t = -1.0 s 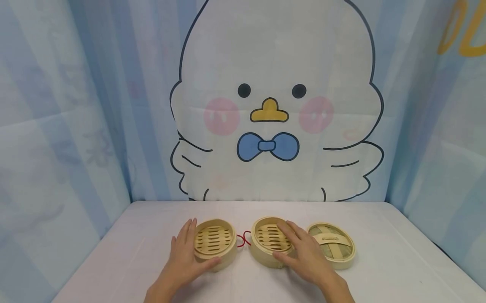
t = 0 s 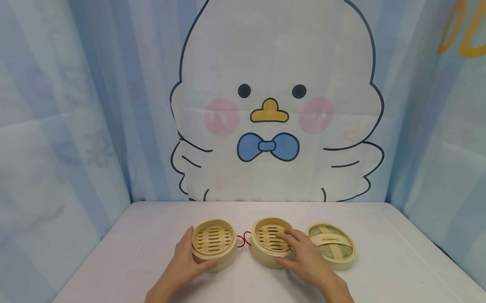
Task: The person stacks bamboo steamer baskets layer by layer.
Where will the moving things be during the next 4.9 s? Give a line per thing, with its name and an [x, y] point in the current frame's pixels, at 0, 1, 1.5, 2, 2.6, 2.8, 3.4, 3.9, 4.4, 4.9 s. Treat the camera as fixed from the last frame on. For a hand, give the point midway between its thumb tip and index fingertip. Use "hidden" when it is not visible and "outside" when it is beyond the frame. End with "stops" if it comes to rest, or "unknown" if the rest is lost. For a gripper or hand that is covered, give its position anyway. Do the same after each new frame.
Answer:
bamboo steamer basket with red handles: [273, 242] [272, 242] [272, 242] [271, 240] [266, 222] [262, 219] [247, 218] [230, 218] [217, 221] [212, 227]
right hand: [276, 246] [282, 254] [282, 254] [280, 251] [275, 235] [271, 231] [256, 230] [240, 230] [228, 233] [222, 238]

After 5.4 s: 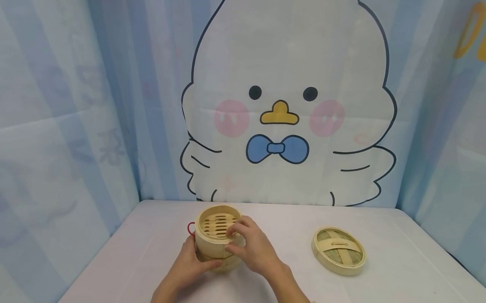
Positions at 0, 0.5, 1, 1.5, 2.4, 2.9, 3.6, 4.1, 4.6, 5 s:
left hand: [213, 244] [213, 244] [212, 244] [213, 244] [213, 243] [205, 235] [209, 230] stops
right hand: [228, 242] [227, 243] [225, 243] [224, 243] [223, 242] [222, 236] [237, 229] [260, 225] [277, 231] [292, 233]

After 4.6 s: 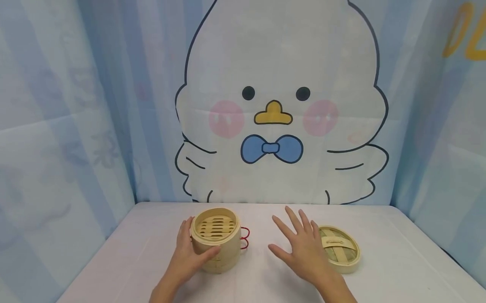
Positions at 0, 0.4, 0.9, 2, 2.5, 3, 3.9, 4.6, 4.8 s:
right hand: [272, 230] [287, 232] [304, 233] [324, 239] [326, 242] stops

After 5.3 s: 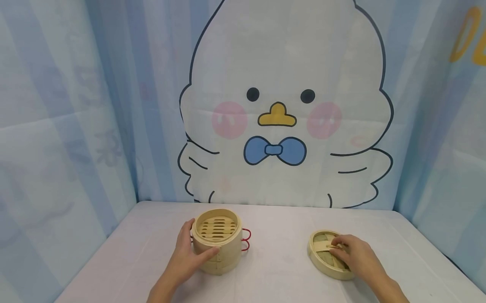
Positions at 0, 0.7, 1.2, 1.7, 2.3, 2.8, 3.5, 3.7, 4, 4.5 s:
woven bamboo steamer lid: [334, 254] [334, 254] [332, 248] [323, 241] [305, 233] [286, 221] [263, 209] [256, 207] [248, 206] [236, 205]
right hand: [331, 247] [331, 246] [331, 241] [322, 234] [307, 226] [289, 215] [266, 205] [260, 203] [252, 202] [240, 200]

